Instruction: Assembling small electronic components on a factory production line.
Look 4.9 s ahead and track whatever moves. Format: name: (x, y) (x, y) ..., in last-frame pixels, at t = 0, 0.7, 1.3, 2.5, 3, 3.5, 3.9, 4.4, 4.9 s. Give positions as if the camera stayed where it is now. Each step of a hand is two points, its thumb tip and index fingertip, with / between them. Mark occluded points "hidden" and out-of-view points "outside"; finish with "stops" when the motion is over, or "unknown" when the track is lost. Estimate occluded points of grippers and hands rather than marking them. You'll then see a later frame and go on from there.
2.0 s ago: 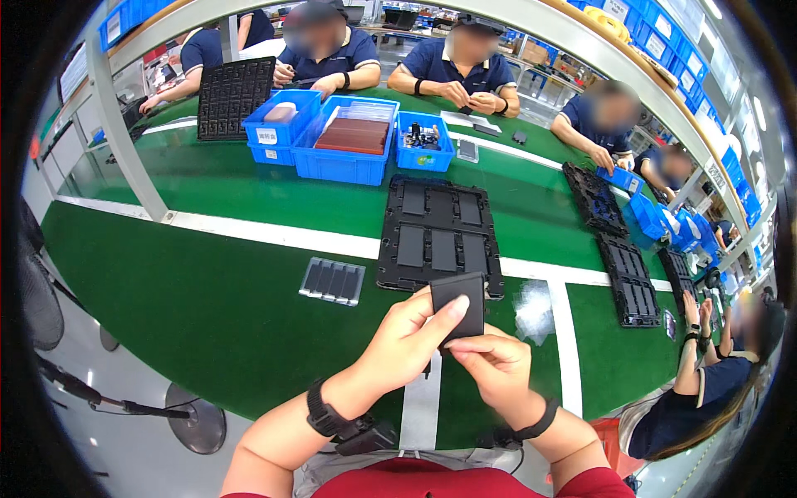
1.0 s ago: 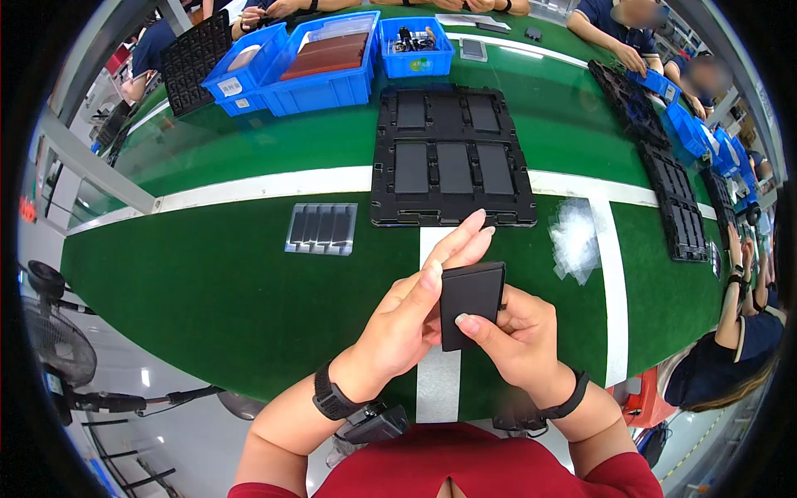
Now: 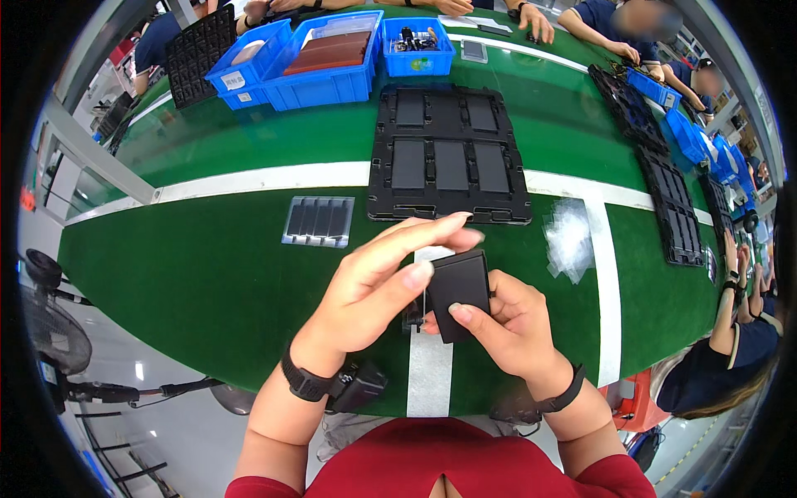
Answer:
flat black rectangular battery: (460, 295) (458, 305) (464, 305) (445, 316) (468, 308) (470, 316) (463, 315) (470, 299) (458, 314)
left hand: (427, 264)/(466, 232) (427, 279)/(459, 259) (432, 274)/(465, 253) (450, 278)/(445, 285) (423, 254)/(470, 245) (453, 309)/(483, 270) (448, 282)/(482, 269) (454, 301)/(452, 204) (439, 310)/(470, 257)
right hand: (456, 308)/(455, 303) (457, 321)/(467, 247) (460, 321)/(478, 246) (453, 329)/(466, 257) (468, 322)/(515, 235) (469, 329)/(508, 243) (466, 328)/(501, 243) (472, 312)/(477, 241) (507, 326)/(439, 320)

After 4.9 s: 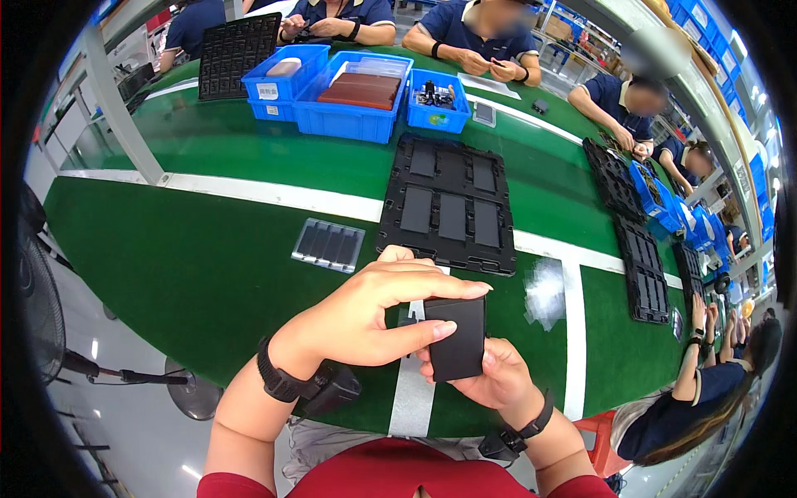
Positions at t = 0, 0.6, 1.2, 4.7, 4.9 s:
flat black rectangular battery: (456, 337) (466, 327) (491, 319) (461, 356) (461, 355)
left hand: (442, 332)/(474, 290) (445, 294)/(474, 242) (404, 359)/(408, 330) unknown
right hand: (494, 352)/(435, 344) (498, 346)/(446, 336) (515, 338)/(474, 323) (475, 373)/(460, 352) (475, 371)/(461, 351)

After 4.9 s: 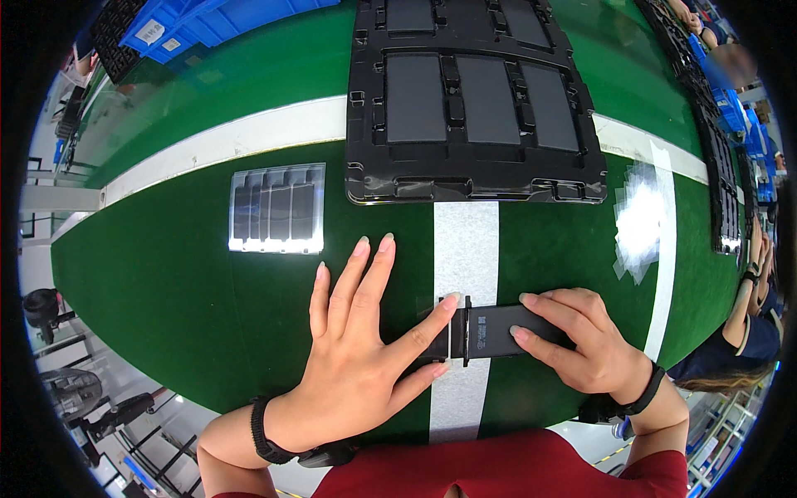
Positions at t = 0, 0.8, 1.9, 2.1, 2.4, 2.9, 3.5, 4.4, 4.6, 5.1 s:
flat black rectangular battery: (521, 330) (520, 326) (562, 361) (574, 428) (652, 475) hidden hidden outside hidden hidden
left hand: (433, 369)/(453, 313) (437, 372)/(454, 304) (436, 356)/(485, 274) (611, 457)/(598, 391) unknown
right hand: (539, 350)/(522, 329) (538, 351)/(523, 328) (620, 379)/(537, 367) (625, 410)/(522, 401) (667, 484)/(592, 487) outside/(672, 484) unknown

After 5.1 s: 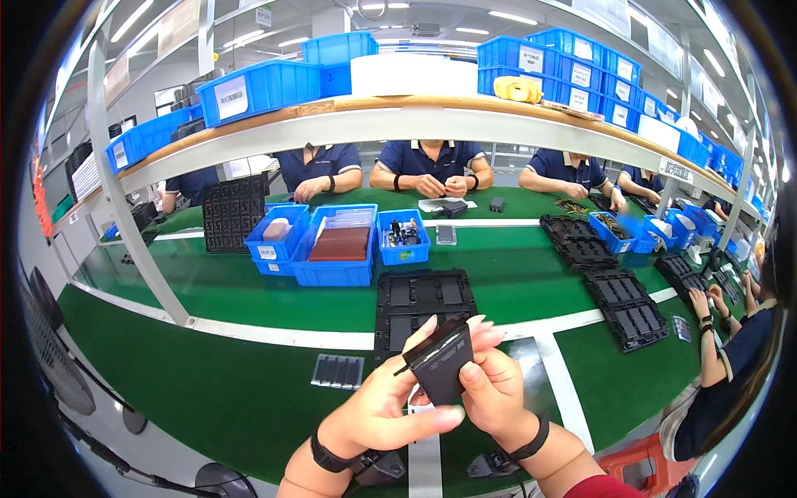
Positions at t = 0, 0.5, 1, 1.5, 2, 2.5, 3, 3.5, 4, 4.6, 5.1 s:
flat black rectangular battery: (443, 366) (434, 328) (453, 342) (459, 354) (453, 348) (443, 366) (422, 370) (443, 378) (438, 379) (444, 368) (440, 379)
left hand: (444, 398)/(463, 316) (429, 346)/(422, 281) (435, 359)/(437, 292) (447, 375)/(462, 305) (453, 372)/(459, 304) (435, 363)/(472, 325) (444, 364)/(446, 349) (442, 378)/(454, 319) (430, 377)/(443, 321) (431, 360)/(409, 341) (428, 384)/(447, 326)
right hand: (460, 373)/(437, 362) (468, 365)/(479, 347) (480, 369)/(486, 363) (472, 379)/(483, 366) (481, 355)/(496, 356) (455, 363)/(442, 361) (435, 379)/(432, 366) (454, 373)/(440, 381) (445, 371)/(441, 380) (455, 359)/(442, 368) (448, 365)/(438, 384)

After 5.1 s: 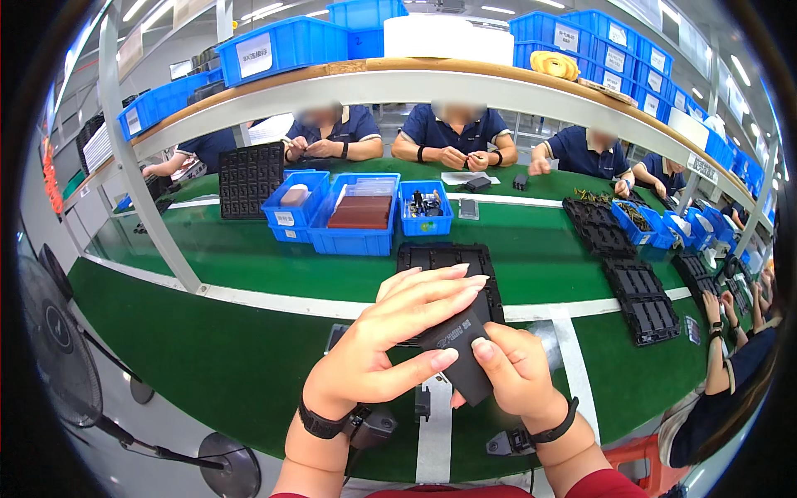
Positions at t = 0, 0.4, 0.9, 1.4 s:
flat black rectangular battery: (464, 356) (473, 354) (473, 387) (447, 345)
left hand: (455, 361)/(479, 300) (499, 404)/(484, 311) (454, 402)/(481, 335) (452, 341)/(429, 328)
right hand: (475, 342)/(461, 361) (487, 337)/(466, 342) (475, 357)/(471, 406) (453, 363)/(462, 345)

